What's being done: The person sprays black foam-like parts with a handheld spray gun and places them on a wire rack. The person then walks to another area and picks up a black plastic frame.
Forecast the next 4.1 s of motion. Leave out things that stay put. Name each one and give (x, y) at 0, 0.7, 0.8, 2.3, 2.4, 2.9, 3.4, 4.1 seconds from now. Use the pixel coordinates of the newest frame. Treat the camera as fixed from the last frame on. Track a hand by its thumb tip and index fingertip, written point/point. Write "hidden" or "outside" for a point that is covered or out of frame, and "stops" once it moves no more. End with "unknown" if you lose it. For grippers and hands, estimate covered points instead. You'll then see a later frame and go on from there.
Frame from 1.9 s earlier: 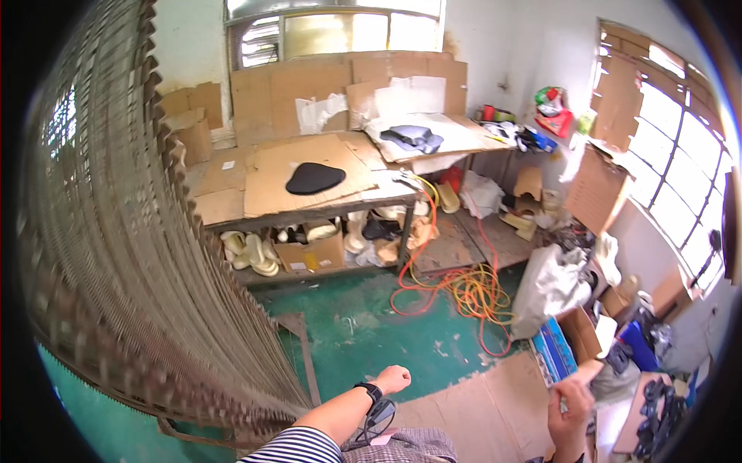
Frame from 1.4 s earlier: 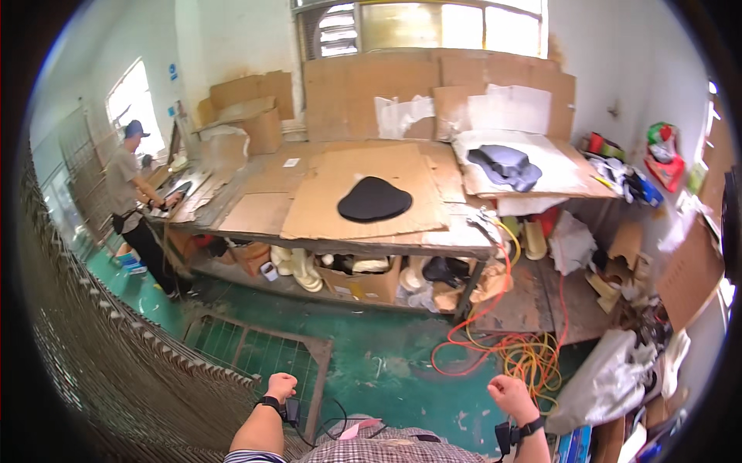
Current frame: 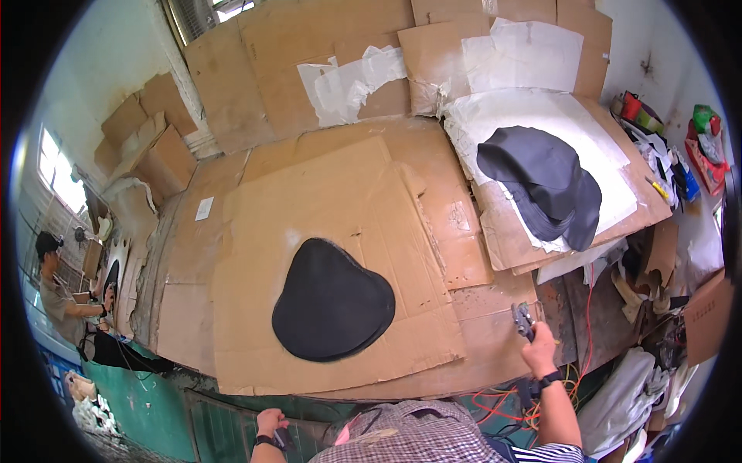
metal spray gun: (524, 322) (427, 447) (428, 450) outside outside (424, 446) (427, 412) (470, 394)
left hand: (278, 413)/(281, 414) (269, 428)/(271, 427) (267, 432)/(270, 430) (259, 405)/(261, 403) (256, 393)/(258, 392) (277, 344)/(281, 344) (290, 339)/(285, 328) (290, 332)/(290, 332)
right hand: (526, 344)/(531, 333) outside/(424, 426) outside/(429, 427) outside/(448, 454) outside/(436, 460) outside/(427, 420) (411, 434)/(426, 392) (445, 423)/(471, 375)

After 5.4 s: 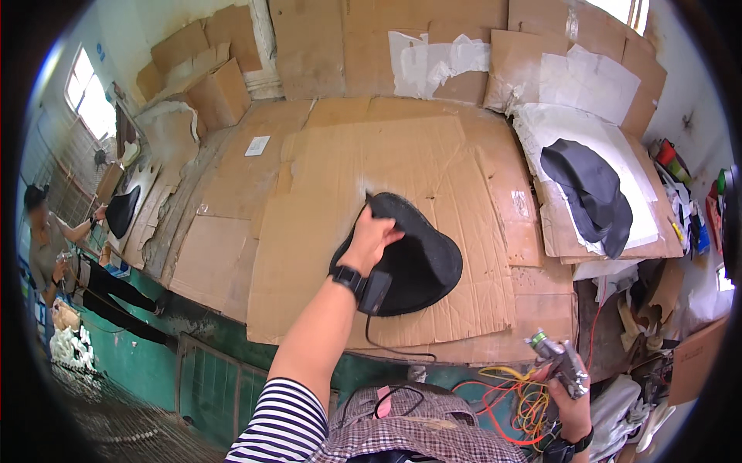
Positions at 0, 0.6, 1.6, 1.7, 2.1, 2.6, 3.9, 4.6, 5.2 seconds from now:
metal spray gun: (561, 361) (560, 370) (547, 384) (558, 387) (542, 418) (553, 385) (453, 373) (402, 417) (392, 430)
black saddle-shaped foam piece: (408, 241) (337, 128) (208, 313) (215, 315) (228, 311) (230, 312) (247, 377) (283, 438) (300, 460)
left hand: (393, 221)/(389, 205) (254, 109)/(267, 92) (156, 317)/(154, 309) (160, 316)/(158, 307) (172, 306)/(168, 294) (177, 313)/(176, 301) (230, 410)/(214, 396) (271, 453)/(261, 451) outside
right hand: (552, 380)/(559, 346) (550, 386)/(555, 356) (529, 406)/(544, 359) (541, 406)/(559, 361) (524, 442)/(538, 397) (536, 409)/(549, 366) (456, 390)/(448, 376) (410, 428)/(396, 415) (400, 439)/(388, 427)

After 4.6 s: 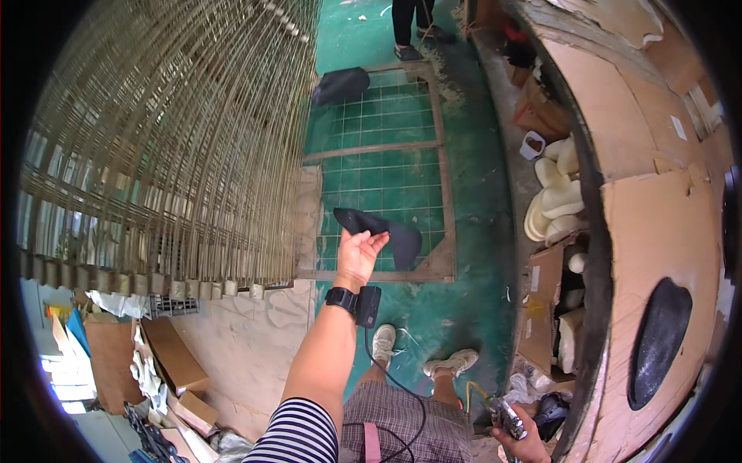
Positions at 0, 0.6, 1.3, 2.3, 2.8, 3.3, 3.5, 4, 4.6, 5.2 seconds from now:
metal spray gun: (507, 418) (465, 398) (554, 461) (566, 456) (540, 429) (483, 386) (474, 374) (479, 350) (570, 426) hidden
black saddle-shaped foam piece: (383, 234) (332, 246) stops
black saddle-shaped foam piece: (659, 341) (659, 341) (659, 341) (699, 308) (596, 238) (395, 195) (356, 179) (345, 190) (345, 190) hidden
left hand: (368, 233)/(363, 215) (313, 316)/(300, 316) (640, 306)/(641, 300) (718, 289)/(721, 285) (597, 256)/(598, 214) (397, 199)/(398, 194) (350, 174)/(350, 171) (384, 212)/(368, 220) (409, 246)/(403, 240) (530, 251)/(528, 250)
right hand: (494, 433)/(505, 408) (456, 413)/(466, 390) outside/(557, 449) outside/(568, 447) (528, 448)/(543, 417) (474, 402)/(484, 374) (466, 390)/(477, 363) (473, 366)/(480, 340) (553, 441)/(576, 409) unknown

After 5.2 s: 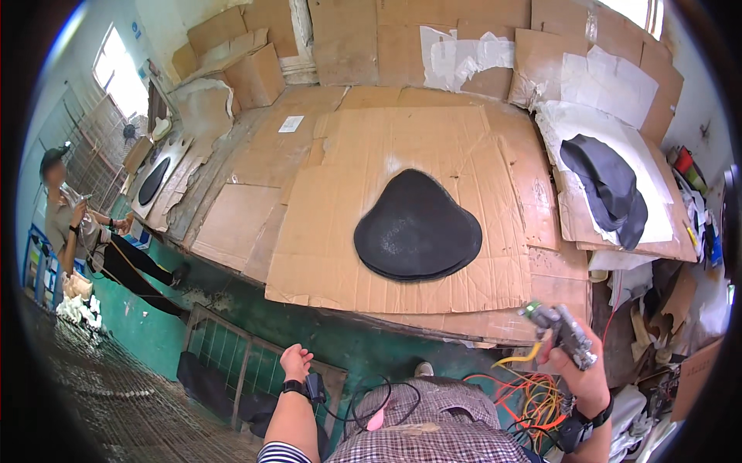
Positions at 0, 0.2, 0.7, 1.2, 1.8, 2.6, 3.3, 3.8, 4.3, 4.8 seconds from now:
metal spray gun: (563, 332) (580, 342) (564, 319) (539, 331) (586, 304) (588, 335) (590, 298) (572, 325) (565, 328) (559, 352)
black saddle-shaped foam piece: (416, 228) (416, 228) (416, 228) (416, 228) (416, 228) (416, 228) (417, 226) (438, 206) (328, 147) (271, 279)
left hand: (298, 347)/(299, 346) (296, 347)/(297, 346) (295, 351)/(296, 349) (310, 326)/(311, 323) (333, 288)/(332, 284) (363, 260)/(358, 254) (371, 248)/(369, 248) (394, 176)/(391, 173) (266, 130)/(275, 114) (210, 268)/(209, 261)
right hand: (551, 353)/(556, 316) (563, 363)/(569, 326) (546, 339)/(554, 305) (523, 356)/(529, 314) (573, 329)/(576, 288) (578, 359)/(580, 323) (581, 315)/(583, 285) (560, 347)/(566, 312) (557, 351)/(555, 317) (549, 379)/(551, 337)

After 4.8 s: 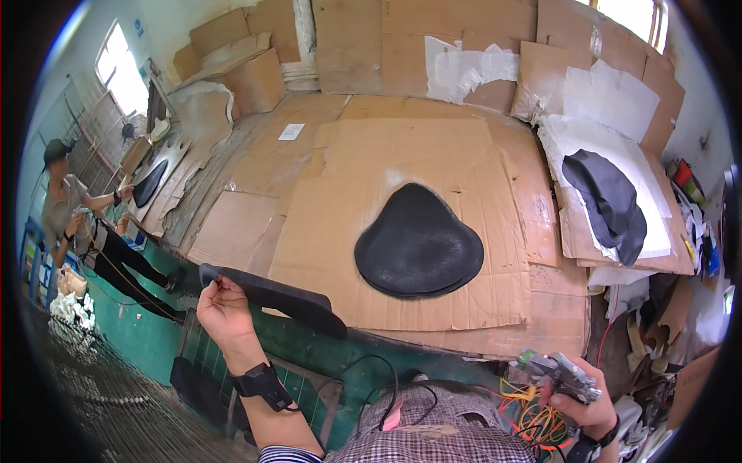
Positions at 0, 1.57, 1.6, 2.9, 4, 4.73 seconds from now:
metal spray gun: (561, 374) (580, 358) (583, 350) (565, 355) (405, 386) (397, 387)
black saddle-shaped foam piece: (276, 299) (279, 318) (279, 318) (247, 341) (288, 389) (279, 386)
left hand: (211, 282)/(210, 275) (225, 305)/(221, 294) (226, 306)/(222, 294) (209, 347)/(202, 338) (305, 412)/(292, 411) (282, 399)/(277, 399)
right hand: (551, 399)/(554, 360) (567, 382)/(573, 341) (569, 375)/(575, 332) (555, 378)/(559, 336) (407, 395)/(404, 383) (394, 396)/(400, 383)

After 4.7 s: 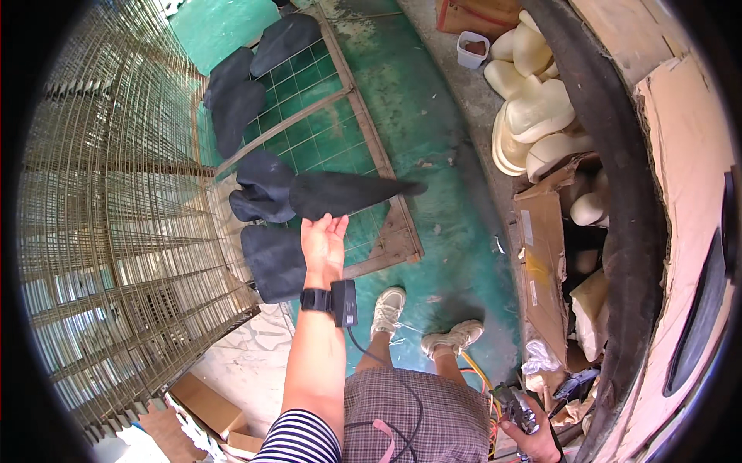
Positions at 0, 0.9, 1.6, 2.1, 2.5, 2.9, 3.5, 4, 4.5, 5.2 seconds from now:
metal spray gun: (516, 409) (516, 432) outside outside outside outside (525, 445) (487, 404) (482, 377) hidden
black saddle-shaped foam piece: (345, 193) (363, 230) stops
black saddle-shaped foam piece: (696, 313) (696, 313) (696, 313) (700, 304) hidden hidden (411, 318) (329, 135) (336, 135) (336, 135)
left hand: (329, 216)/(321, 207) (377, 263)/(368, 252) (670, 251)/(667, 249) (678, 249)/(675, 248) unknown
right hand: (505, 425)/(518, 400) (499, 447)/(518, 416) outside outside outside outside outside/(527, 433) (478, 424)/(490, 390) (476, 394)/(484, 359) unknown

